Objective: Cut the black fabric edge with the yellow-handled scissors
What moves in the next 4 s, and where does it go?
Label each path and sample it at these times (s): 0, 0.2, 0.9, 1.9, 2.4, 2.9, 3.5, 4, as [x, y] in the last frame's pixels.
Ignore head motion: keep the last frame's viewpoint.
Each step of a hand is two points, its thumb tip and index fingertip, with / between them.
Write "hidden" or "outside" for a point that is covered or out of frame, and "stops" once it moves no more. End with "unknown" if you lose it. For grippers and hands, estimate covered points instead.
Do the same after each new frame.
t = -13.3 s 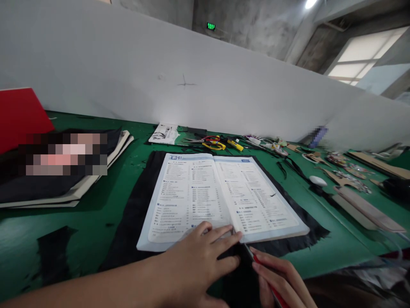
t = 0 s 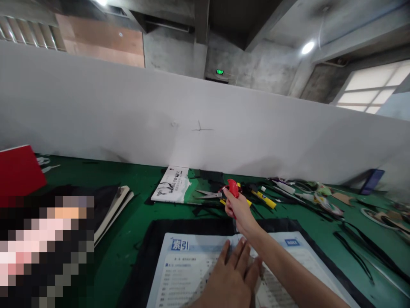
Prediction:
red utility knife: [234, 198] [236, 196] [231, 205] [237, 188] [232, 195] stops
left hand: [263, 292]/[261, 257] outside/[263, 258] outside/[269, 257] outside/[273, 269] outside/[270, 264] outside/[270, 263] outside/[270, 262] outside/[271, 263]
right hand: [223, 185]/[230, 197] [226, 186]/[230, 198] [229, 207]/[229, 202] [225, 175]/[224, 184] [221, 185]/[220, 193] stops

